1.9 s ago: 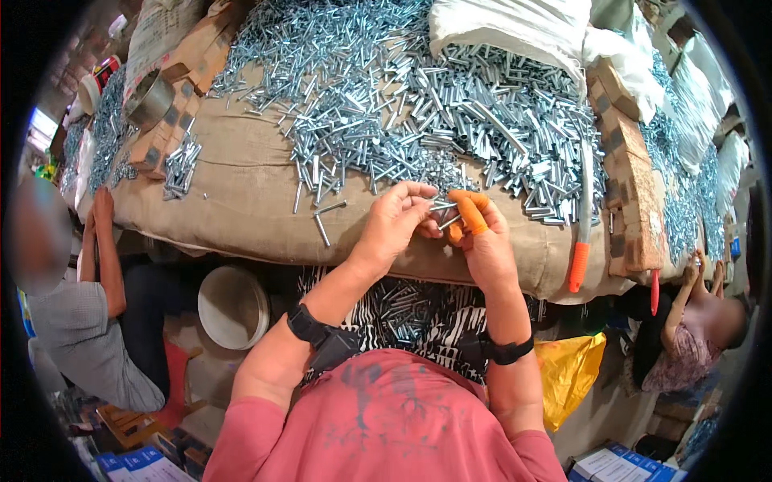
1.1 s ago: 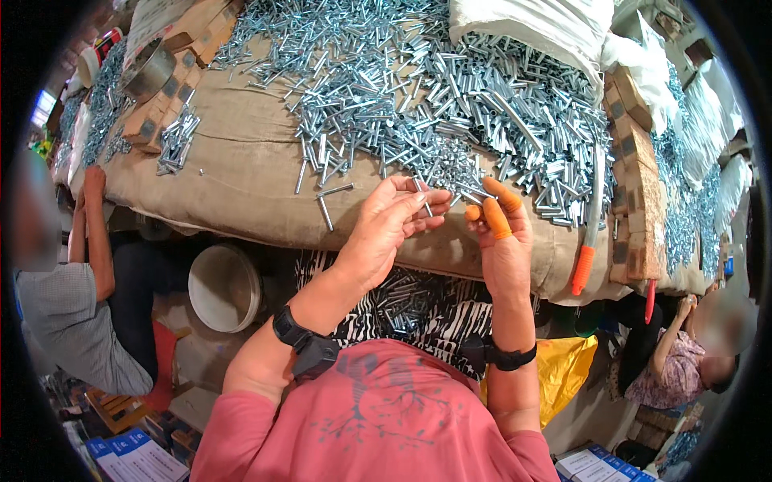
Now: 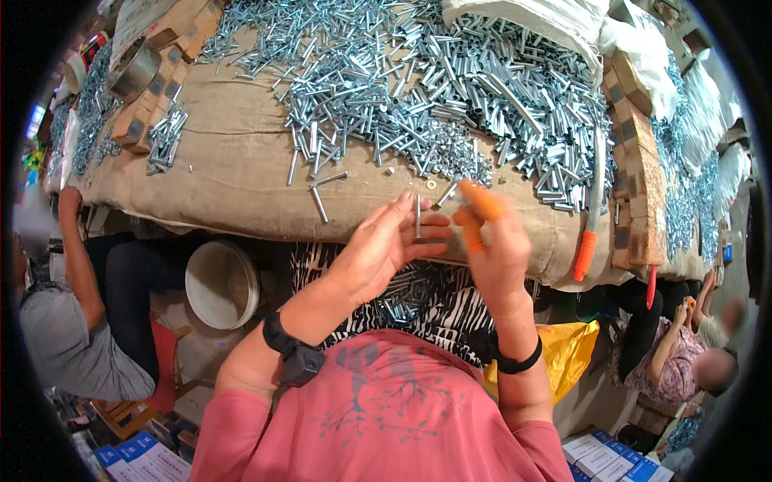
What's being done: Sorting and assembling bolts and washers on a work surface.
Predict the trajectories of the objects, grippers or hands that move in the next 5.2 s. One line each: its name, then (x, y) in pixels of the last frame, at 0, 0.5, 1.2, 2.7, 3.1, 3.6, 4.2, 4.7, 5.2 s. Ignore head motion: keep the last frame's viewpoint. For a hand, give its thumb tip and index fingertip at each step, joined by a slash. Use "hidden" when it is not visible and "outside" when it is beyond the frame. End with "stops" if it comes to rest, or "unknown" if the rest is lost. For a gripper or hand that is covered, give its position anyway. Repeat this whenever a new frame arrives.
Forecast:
bunch of steel bolts: (417, 217) (411, 225) (295, 218) (384, 202) (356, 201) (321, 141) (425, 206) (446, 204) (454, 207)
short metal sleeve: hidden hidden hidden hidden hidden hidden (459, 206) (501, 196) (497, 203)
left hand: (408, 198)/(432, 207) (392, 191)/(429, 208) (309, 213)/(316, 219) (387, 186)/(406, 183) (365, 185)/(377, 183) (329, 144)/(309, 148) (453, 219)/(447, 218) (464, 206)/(458, 211) (474, 214)/(474, 219)
right hand: (467, 218)/(467, 186) (448, 222)/(456, 185) (438, 207)/(448, 198) (411, 239)/(419, 214) (387, 229)/(388, 206) (380, 208)/(374, 187) (472, 205)/(460, 191) (500, 207)/(505, 185) (496, 214)/(506, 191)

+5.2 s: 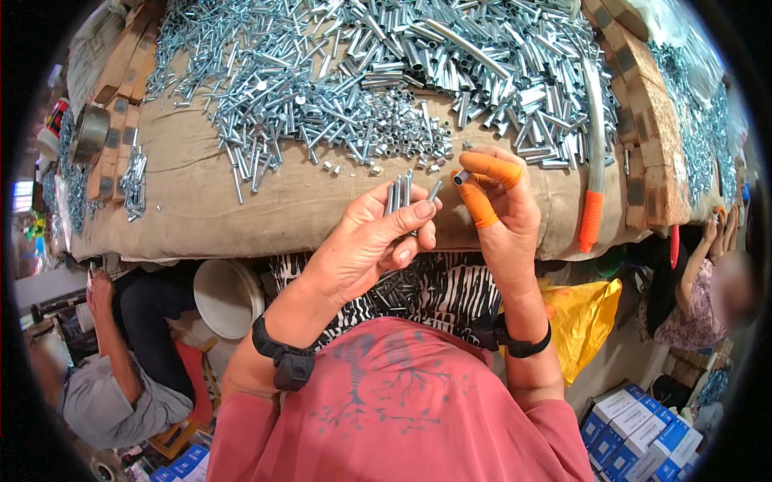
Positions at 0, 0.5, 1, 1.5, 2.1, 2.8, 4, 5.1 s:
bunch of steel bolts: (402, 196) (401, 204) (387, 212) (357, 191) (383, 218) (380, 237) (372, 236) (338, 176)
short metal sleeve: (462, 177) (449, 193) (419, 210) (385, 198) (426, 222) (419, 246) (415, 244) hidden
left hand: (425, 201)/(432, 205) (429, 218)/(430, 207) (409, 222)/(410, 217) (378, 197)/(385, 192) (408, 232)/(414, 228) (408, 254)/(409, 249) (401, 254)/(405, 242) (350, 179)/(368, 177)
right hand: (464, 191)/(469, 161) (464, 210)/(460, 180) (453, 218)/(430, 185) (458, 162)/(465, 152) (446, 216)/(455, 192) (431, 228)/(441, 232) (450, 224)/(440, 231) (470, 134)/(474, 120)

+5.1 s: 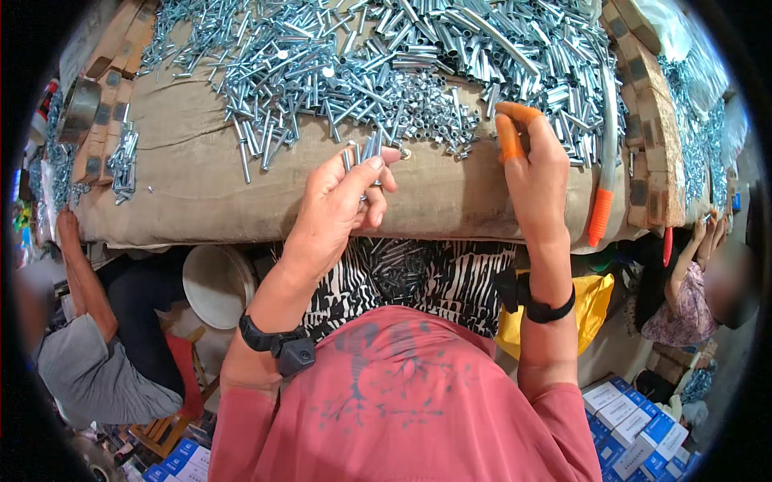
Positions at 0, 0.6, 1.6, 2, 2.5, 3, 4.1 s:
bunch of steel bolts: (363, 155) (378, 170) (391, 188) (379, 197) (337, 181) (366, 198) (407, 195)
short metal sleeve: hidden hidden (466, 172) (433, 200) (380, 172) (418, 195) (449, 202)
left hand: (378, 159)/(394, 159) (407, 178)/(407, 178) (423, 198)/(424, 198) (412, 209)/(412, 203) (363, 179)/(370, 181) (397, 201)/(409, 198) (440, 205)/(441, 201)
right hand: (499, 124)/(502, 111) (487, 99)/(509, 99) (476, 187)/(472, 158) (468, 192)/(452, 171) (420, 165)/(417, 150) (462, 170)/(464, 147) (471, 210)/(466, 180)

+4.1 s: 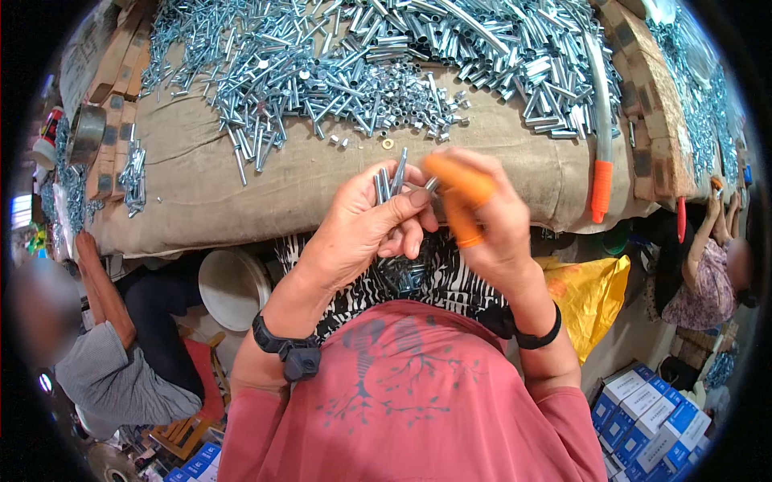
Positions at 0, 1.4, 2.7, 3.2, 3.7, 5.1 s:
bunch of steel bolts: (388, 183) (392, 187) (353, 177) (343, 162) (353, 166) (341, 170)
long metal tube: (473, 23) (473, 23) (473, 23) (473, 23) (473, 23) (523, 192)
short metal sleeve: (431, 186) (452, 199) hidden hidden hidden hidden
left hand: (422, 190)/(425, 186) (433, 199)/(422, 202) (375, 182)/(383, 191) (353, 163)/(364, 164) (365, 161)/(367, 166) (354, 157)/(353, 163)
right hand: (456, 193)/(443, 161) (477, 195)/(472, 173) (430, 169)/(416, 162) (499, 95)/(497, 75) (490, 75)/(503, 61) (558, 260)/(546, 249)

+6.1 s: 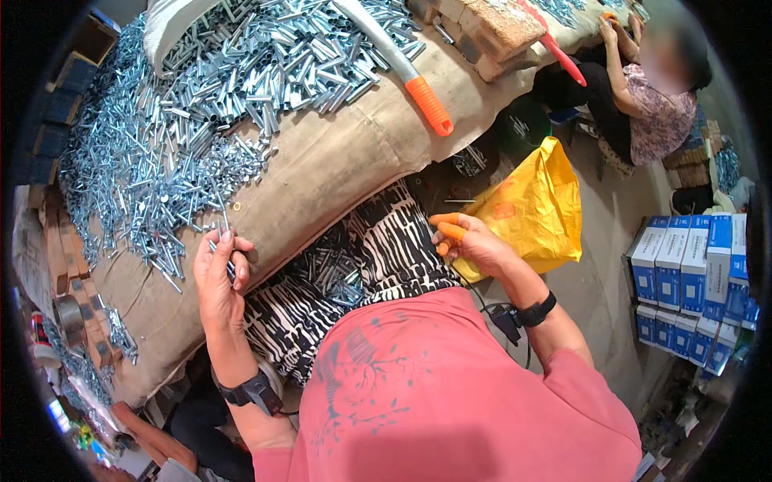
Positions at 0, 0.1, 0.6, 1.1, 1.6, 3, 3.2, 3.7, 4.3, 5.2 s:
bunch of steel bolts: (226, 249) (224, 249) (218, 248) (214, 246) (208, 251) (214, 268) (213, 266) (215, 264) (240, 266) (233, 276)
long metal tube: (458, 201) (458, 201) (458, 201) (472, 214) hidden hidden hidden hidden hidden hidden
short metal sleeve: hidden hidden hidden hidden hidden hidden hidden hidden (263, 198) (242, 239)
left hand: (227, 232)/(231, 235) (225, 235)/(229, 236) (218, 234)/(224, 236) (212, 238)/(219, 238) (206, 242)/(212, 240) (211, 254)/(222, 248) (213, 254)/(222, 253) (219, 254)/(225, 254) (253, 254)/(256, 254) (230, 258)/(255, 252)
right hand: (441, 226)/(433, 222) (443, 227)/(435, 225) (453, 220)/(449, 216) (456, 214)/(459, 207) (450, 208)/(444, 207) (271, 191)/(261, 185) (269, 186)/(261, 180) (269, 116)/(276, 105) (264, 191)/(256, 173) (236, 214)/(241, 224)

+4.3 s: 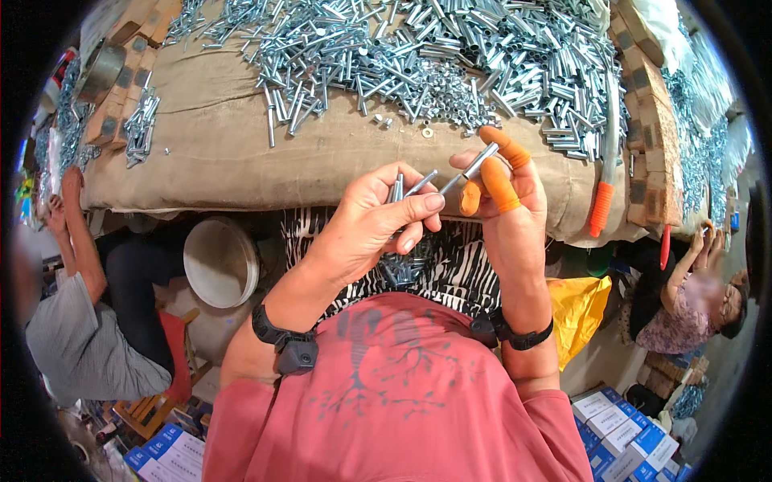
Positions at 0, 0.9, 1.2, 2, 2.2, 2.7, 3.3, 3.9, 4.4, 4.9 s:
bunch of steel bolts: (402, 190) (381, 190) (382, 188) (354, 171) (366, 175) (383, 186) (379, 189) (363, 191) (385, 179) (382, 187)
short metal sleeve: (480, 160) (428, 170) (427, 166) (392, 150) (411, 164) (434, 181) (427, 187) (409, 181) hidden hidden
left hand: (436, 196)/(429, 195) (406, 176)/(426, 192) (410, 179)/(420, 191) (377, 156)/(386, 161) (394, 169)/(395, 174) (418, 187)/(414, 193) (417, 196)/(411, 202) (398, 194)/(391, 204) (403, 180)/(413, 185) (416, 182)/(414, 190)
right hand: (497, 161)/(488, 135) (447, 146)/(430, 154) (443, 140)/(423, 150) (440, 138)/(444, 123) (448, 162)/(441, 142) (458, 173)/(454, 137) (459, 169)/(459, 168) (480, 167)/(439, 165) (513, 114)/(518, 102) (494, 158)/(473, 138)

